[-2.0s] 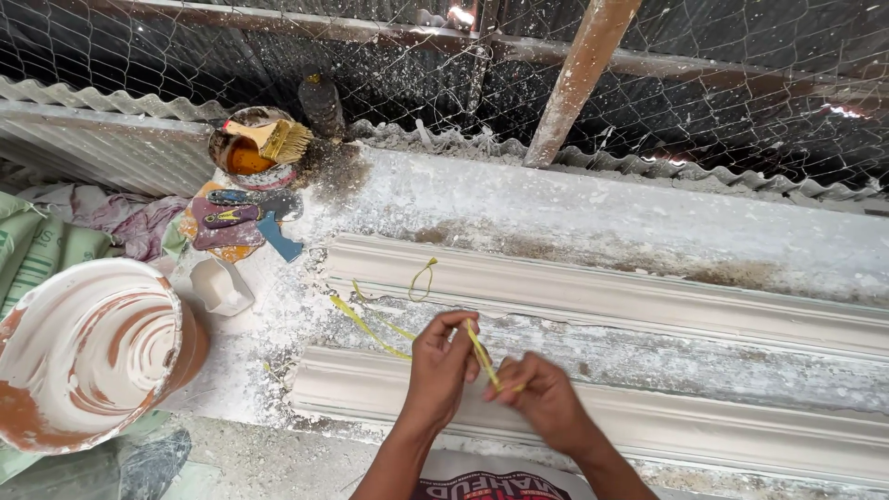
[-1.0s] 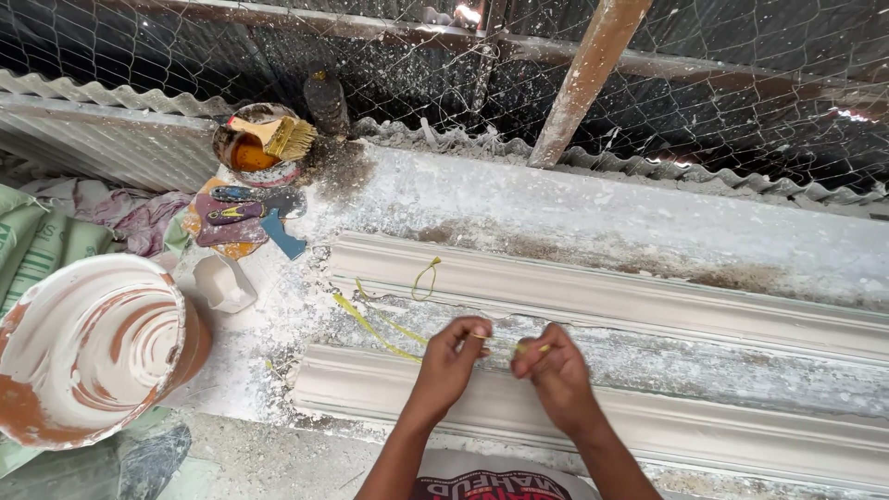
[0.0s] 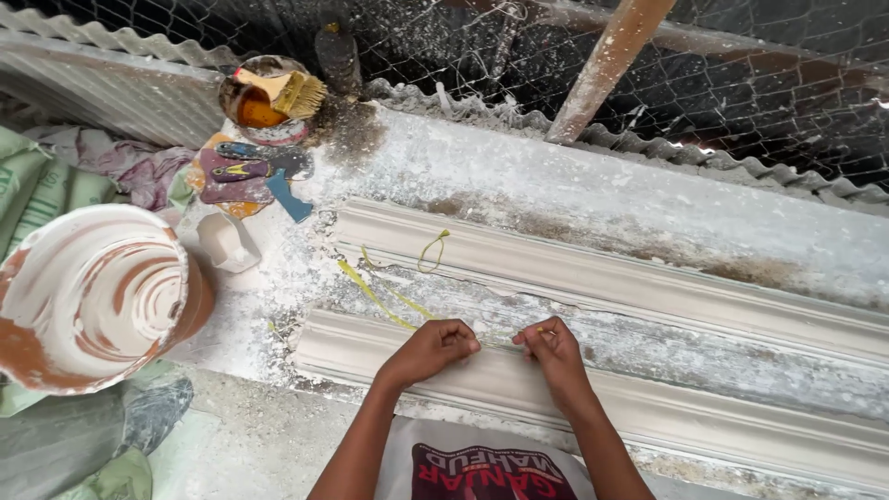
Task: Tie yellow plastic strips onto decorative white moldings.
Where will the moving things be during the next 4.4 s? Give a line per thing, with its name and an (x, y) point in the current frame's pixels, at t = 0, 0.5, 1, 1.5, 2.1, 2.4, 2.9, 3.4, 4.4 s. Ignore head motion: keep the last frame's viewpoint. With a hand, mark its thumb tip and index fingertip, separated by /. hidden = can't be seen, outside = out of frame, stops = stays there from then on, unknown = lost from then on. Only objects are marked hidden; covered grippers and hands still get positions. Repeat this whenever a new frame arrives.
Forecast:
yellow plastic strip: (497, 343) (431, 260) (448, 256) stops
yellow plastic strip: (413, 303) (413, 303) (420, 288) (497, 279) (459, 247) (453, 244) (451, 340) (465, 299) (392, 244)
left hand: (476, 343)/(473, 346) (415, 294)/(411, 283) (432, 310)/(436, 302) (494, 352)/(494, 350) (490, 337)/(488, 336) (488, 346)/(484, 346) (460, 360)/(477, 355) (463, 324)/(466, 328) (460, 364)/(464, 344)
right hand: (528, 332)/(530, 336) (527, 339)/(522, 329) (517, 356)/(507, 352) (536, 314)/(519, 324) (531, 302)/(502, 293) (518, 303)/(493, 306) (488, 357)/(482, 366) (522, 330)/(509, 311) (471, 342)/(455, 340)

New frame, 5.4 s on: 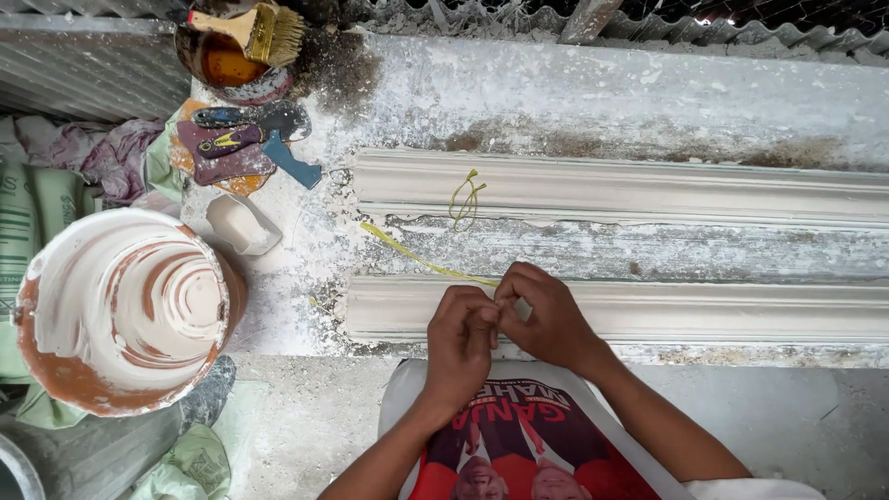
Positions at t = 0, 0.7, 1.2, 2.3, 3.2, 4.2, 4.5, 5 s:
yellow plastic strip: hidden (515, 311) (505, 295) (521, 294) (522, 287) (488, 281) (509, 291) (500, 283)
left hand: (492, 307)/(495, 311) (505, 304)/(506, 307) (499, 302)/(502, 294) (518, 300)/(517, 300) (504, 304)/(512, 292) (462, 276)/(474, 271) (510, 327)/(531, 328) (462, 288)/(481, 283)
right hand: (499, 308)/(504, 307) (513, 311)/(535, 309) (515, 297)/(512, 291) (522, 301)/(527, 298) (504, 305)/(491, 288) (536, 276)/(523, 274) (534, 262)/(528, 272) (552, 273)/(559, 282)

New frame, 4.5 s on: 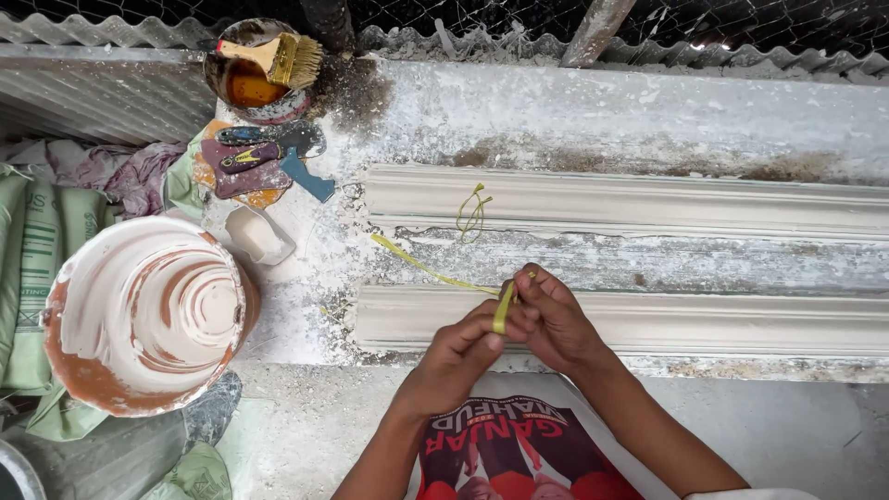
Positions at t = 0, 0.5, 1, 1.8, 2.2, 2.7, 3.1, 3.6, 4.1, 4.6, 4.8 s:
yellow plastic strip: (503, 307) (494, 298) (509, 307) (531, 315) (487, 295) (524, 302) (483, 298) (471, 295) (467, 241) stops
yellow plastic strip: (428, 271) (428, 271) (428, 271) (428, 271) (428, 271) (428, 271) (428, 271) (428, 271) (424, 276) (582, 330) (668, 328)
left hand: (504, 340)/(524, 341) (457, 303)/(475, 298) (514, 337)/(519, 328) (540, 359)/(535, 359) (475, 268)/(466, 274) (527, 334)/(521, 340) (466, 264)/(457, 263) (469, 291)/(470, 297) (462, 301)/(465, 291) (560, 342)/(561, 335) (557, 339)/(555, 331)
right hand: (528, 278)/(522, 289) (544, 287)/(552, 296) (541, 289)/(548, 291) (546, 280)/(547, 287) (506, 320)/(517, 320) (546, 280)/(548, 286) (495, 322)/(506, 323) (533, 288)/(528, 277) (534, 309)/(530, 301) (528, 302)/(498, 321) (551, 286)/(536, 293)

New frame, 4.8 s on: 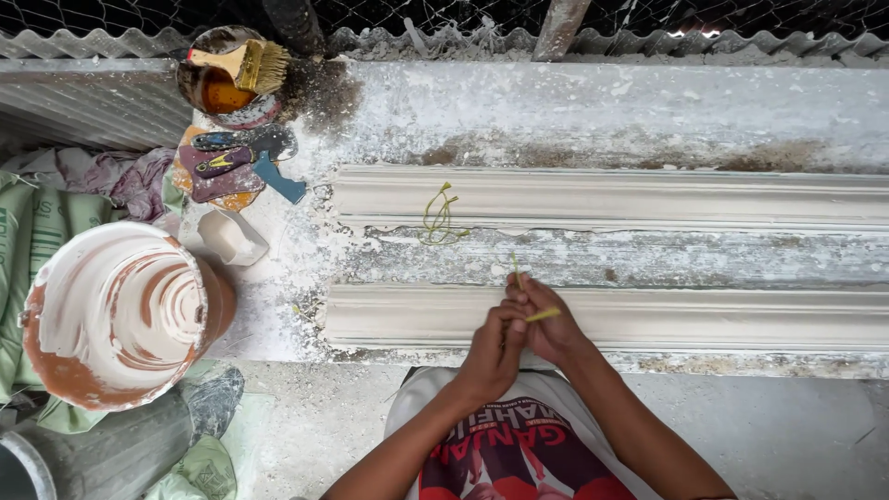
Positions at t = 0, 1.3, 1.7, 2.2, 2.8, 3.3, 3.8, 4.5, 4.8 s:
yellow plastic strip: (528, 308) outside hidden (860, 172) outside (880, 144) outside hidden (801, 169)
left hand: (524, 327)/(523, 319) (547, 274)/(543, 266) (541, 269)/(545, 268) (343, 243)/(321, 225) (556, 312)/(578, 288) (514, 293)/(529, 280) (537, 272)/(542, 276) (561, 292)/(560, 277) (583, 332)/(595, 320)
right hand: (526, 275)/(511, 282) (573, 266)/(560, 238) (568, 284)/(560, 240) (581, 289)/(565, 268) (556, 308)/(541, 273) (562, 308)/(547, 275) (544, 269)/(521, 259) (549, 275)/(539, 279) (574, 329)/(574, 332)

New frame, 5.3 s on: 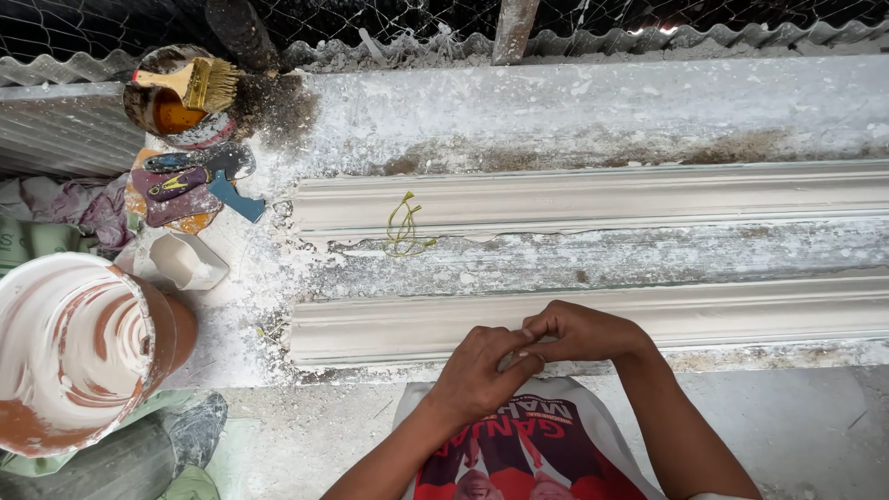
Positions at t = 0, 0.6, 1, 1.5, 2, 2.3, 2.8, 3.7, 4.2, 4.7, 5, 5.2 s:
yellow plastic strip: hidden hidden hidden hidden (502, 311) (511, 306) (505, 298) (496, 294) (496, 304) (496, 313) (497, 310) (519, 293)
left hand: (530, 371)/(537, 360) (537, 373)/(537, 365) (533, 377)/(537, 369) (497, 328)/(508, 323) (501, 291)/(506, 298) (507, 300)/(510, 303) (501, 310)/(502, 301) (493, 301)/(498, 302) (500, 295)/(503, 307) (510, 308)/(514, 308) (514, 307)/(520, 294) (509, 308)/(513, 301)
right hand: (530, 367)/(523, 364) (524, 359)/(523, 363) (526, 360)/(518, 364) (508, 324)/(504, 319) (506, 303)/(510, 290) (519, 308)/(527, 301) (512, 306)/(511, 300) (505, 306)/(505, 299) (510, 299)/(510, 294) (518, 301)/(521, 294) (524, 298)/(526, 291) (540, 282)/(535, 275)

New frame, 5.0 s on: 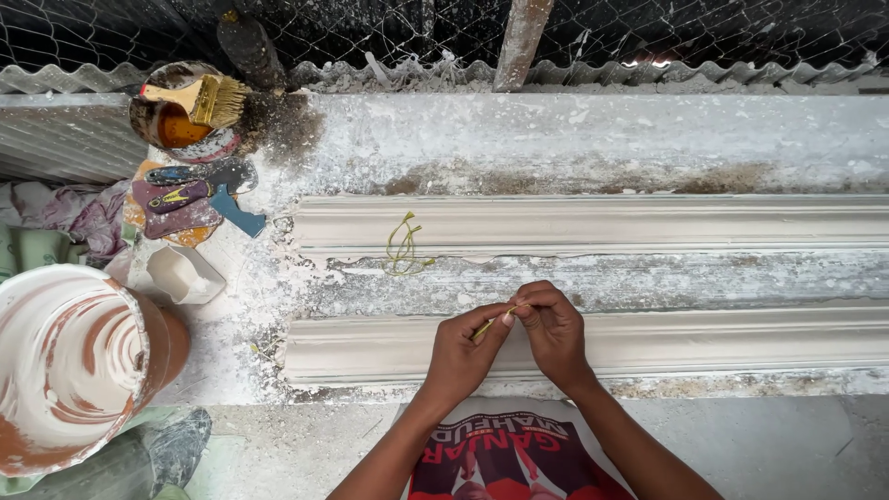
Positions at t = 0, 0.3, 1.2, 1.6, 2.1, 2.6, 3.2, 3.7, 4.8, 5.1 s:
yellow plastic strip: (492, 322) (513, 305) (524, 342) (502, 318) (507, 324) (489, 322) (420, 317) (429, 339) (397, 282) (400, 268)
left hand: (510, 319)/(516, 306) (504, 321)/(507, 313) (494, 356)/(483, 367) (484, 316)/(495, 305) (511, 360)/(529, 353) (458, 356)/(469, 362) (417, 282)/(405, 286) (392, 350)/(415, 372) (402, 288)/(393, 283) (401, 265)/(393, 259)
right hand: (518, 310)/(521, 304) (534, 295)/(530, 288) (564, 330)/(564, 349) (537, 313)/(532, 317) (541, 308)/(539, 308) (524, 298)/(525, 307) (429, 353)/(444, 346) (456, 327)/(458, 334) (433, 310)/(443, 312) (420, 273)/(432, 267)

